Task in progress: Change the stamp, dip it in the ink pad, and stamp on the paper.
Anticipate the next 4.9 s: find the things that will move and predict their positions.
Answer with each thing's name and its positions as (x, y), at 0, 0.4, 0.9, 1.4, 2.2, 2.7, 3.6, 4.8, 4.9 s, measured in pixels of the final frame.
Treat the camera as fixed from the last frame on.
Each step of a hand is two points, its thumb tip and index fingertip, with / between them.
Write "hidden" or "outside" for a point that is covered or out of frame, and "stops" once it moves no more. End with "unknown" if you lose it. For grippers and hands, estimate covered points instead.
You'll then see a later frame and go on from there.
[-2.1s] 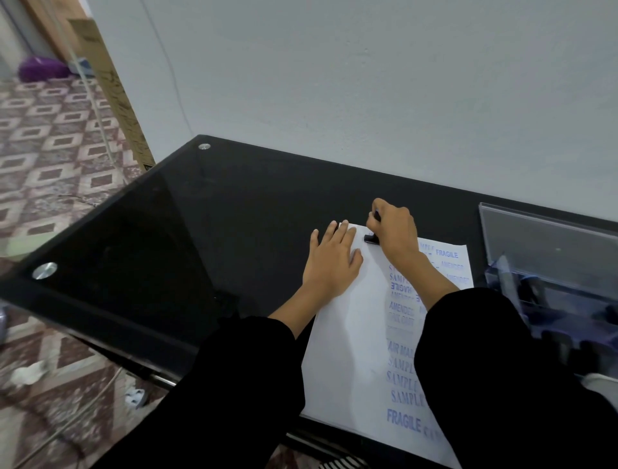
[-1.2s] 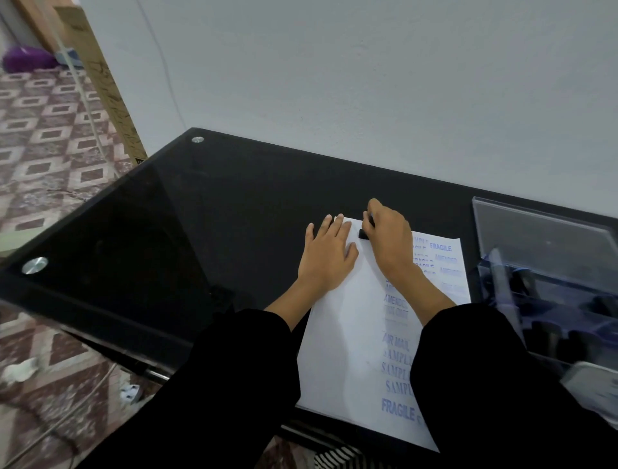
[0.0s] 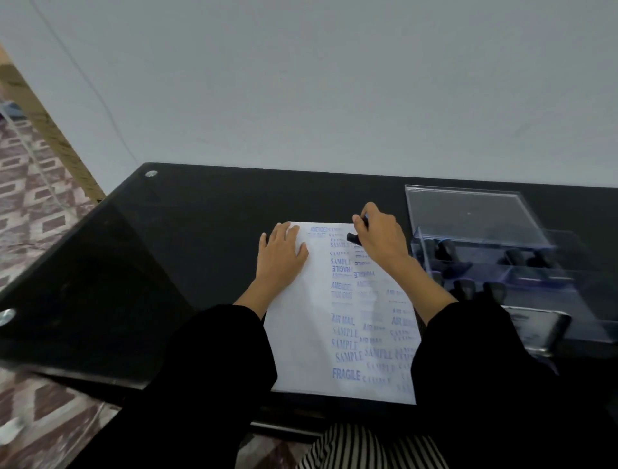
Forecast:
black rubber stamp: (358, 233) (401, 238) (490, 225) (486, 243) (474, 256) (479, 263) stops
black rubber stamp: (446, 253) (446, 253) (446, 253) (446, 253) (446, 253) (451, 249) (496, 230) (522, 363) (516, 360)
left hand: (301, 241)/(295, 224) (350, 245)/(346, 230) (444, 244)/(440, 221) (453, 245)/(443, 219) (452, 245)/(444, 219) (451, 246)/(443, 220) (476, 240)/(467, 207) (505, 412)/(466, 341) (505, 412)/(463, 335)
right hand: (358, 213)/(366, 221) (404, 220)/(410, 217) (483, 206)/(502, 204) (471, 230)/(480, 219) (469, 247)/(482, 233) (453, 233)/(461, 235) (492, 222)/(508, 215) (511, 372)/(518, 360) (510, 365)/(516, 353)

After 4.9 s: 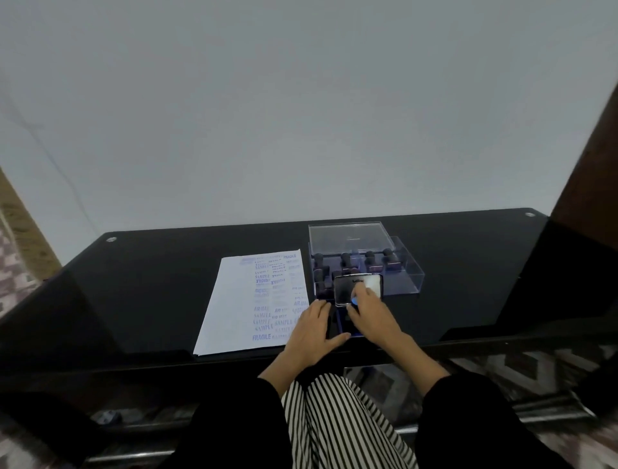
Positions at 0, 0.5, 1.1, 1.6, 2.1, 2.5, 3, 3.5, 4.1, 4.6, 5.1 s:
black rubber stamp: (354, 303) (351, 308) (350, 312) (348, 318) (347, 309) (348, 322) (347, 309) (347, 319) (347, 309) (348, 319) (348, 308)
right hand: (348, 304)/(352, 297) (344, 298)/(350, 301) (345, 295)/(352, 306) (348, 311)/(351, 317) (349, 311)/(351, 310) (347, 314)/(351, 320) (349, 309)/(351, 311) (349, 316)/(352, 321) (349, 296)/(353, 305) (349, 318)/(352, 322) (346, 294)/(352, 304)

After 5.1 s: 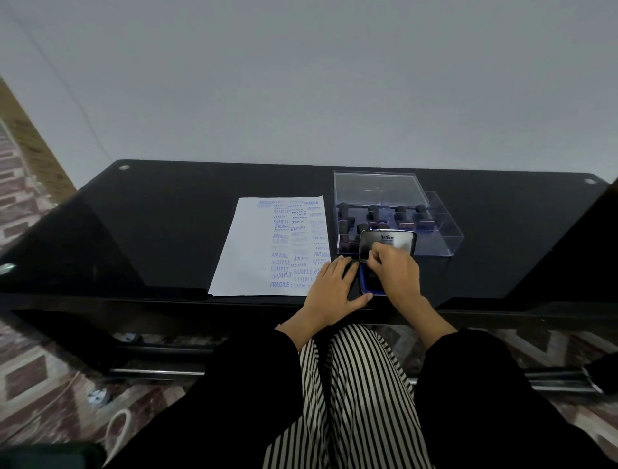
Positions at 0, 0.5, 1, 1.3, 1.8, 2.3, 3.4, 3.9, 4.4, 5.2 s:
black rubber stamp: (374, 265) (379, 260) (314, 208) (276, 196) (263, 193) (266, 198) (265, 204) stops
left hand: (372, 293)/(356, 260) (359, 274)/(352, 251) (259, 204)/(263, 195) (242, 197)/(245, 188) (243, 207)/(241, 192) (242, 212)/(243, 198) stops
right hand: (374, 250)/(380, 261) (372, 247)/(382, 261) (304, 183)/(315, 196) (263, 174)/(275, 185) (248, 174)/(261, 186) (254, 179)/(265, 190) (262, 185)/(266, 195) stops

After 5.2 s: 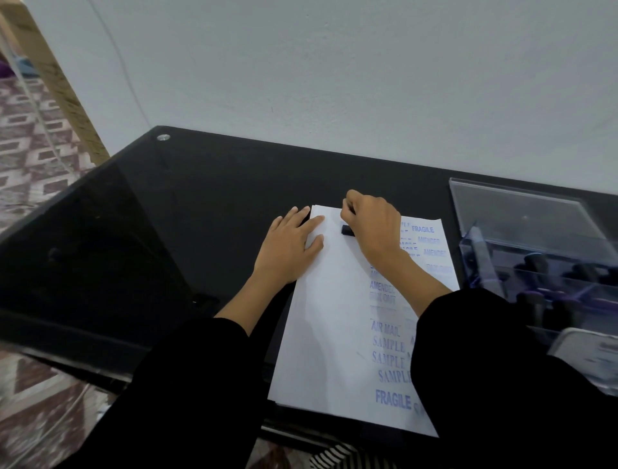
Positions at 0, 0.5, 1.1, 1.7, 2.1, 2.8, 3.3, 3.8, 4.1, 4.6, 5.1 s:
black rubber stamp: (351, 222) (349, 223) (352, 221) (387, 219) (406, 232) outside outside outside (604, 414) (602, 428) (603, 410)
left hand: (319, 231)/(320, 209) (320, 231)/(320, 209) (320, 232)/(320, 210) (320, 232)/(319, 211) (326, 230)/(324, 210) (547, 357)/(535, 310) outside/(562, 367) outside/(543, 375) outside/(539, 379) outside/(537, 373) outside/(525, 374)
right hand: (354, 199)/(356, 211) (352, 201)/(355, 212) (355, 198)/(355, 208) (395, 188)/(399, 210) (414, 197)/(420, 220) outside outside (616, 395)/(616, 398) (606, 389)/(606, 398) (593, 420)/(613, 437) (611, 388)/(609, 411)

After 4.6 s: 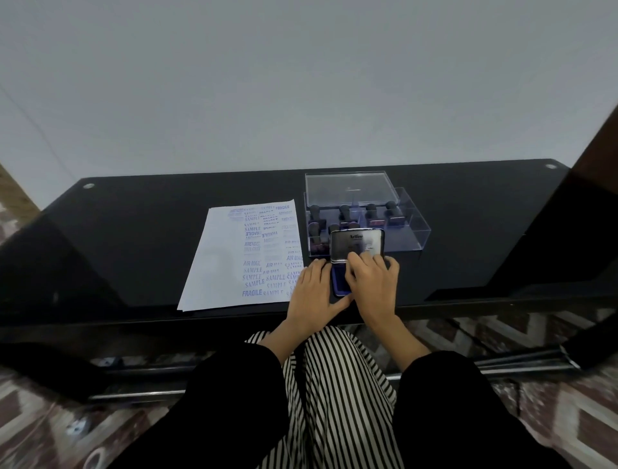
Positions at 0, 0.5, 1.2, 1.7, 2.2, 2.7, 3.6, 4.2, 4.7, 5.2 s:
black rubber stamp: (352, 275) (351, 266) (351, 273) (351, 262) (353, 273) (351, 262) (350, 262) (351, 262) (286, 225) (240, 214)
left hand: (353, 293)/(330, 262) (354, 293)/(329, 266) (353, 293)/(328, 264) (353, 292)/(329, 268) (353, 293)/(328, 263) (354, 292)/(329, 267) (354, 292)/(329, 265) (349, 285)/(332, 256) (238, 226)/(239, 214) (206, 212)/(210, 201)
right hand: (352, 274)/(353, 275) (353, 254)/(353, 265) (352, 272)/(353, 275) (354, 248)/(354, 257) (352, 271)/(356, 275) (354, 249)/(356, 257) (355, 249)/(355, 256) (352, 248)/(355, 257) (286, 207)/(292, 216) (236, 195)/(244, 204)

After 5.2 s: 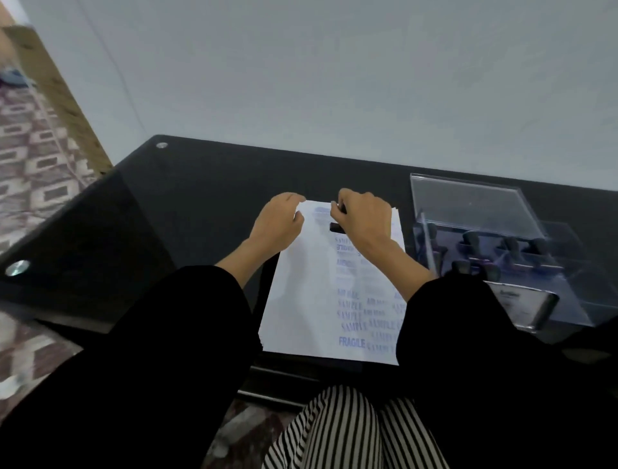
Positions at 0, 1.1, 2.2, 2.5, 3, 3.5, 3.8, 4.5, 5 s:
black rubber stamp: (340, 221) (317, 223) (318, 222) (317, 223) (318, 223) (318, 221) (319, 222) (417, 192) (471, 218)
left hand: (297, 209)/(301, 195) (298, 222)/(301, 206) (300, 222)/(301, 205) (300, 221)/(301, 205) (300, 221)/(301, 205) (300, 221)/(301, 204) (300, 221)/(301, 204) (372, 206)/(375, 194) (451, 237)/(440, 209)
right hand: (339, 196)/(348, 210) (324, 206)/(324, 215) (321, 206)/(323, 210) (321, 207)/(323, 214) (323, 207)/(323, 214) (320, 205)/(322, 212) (320, 204)/(324, 210) (417, 178)/(424, 182) (474, 203)/(491, 187)

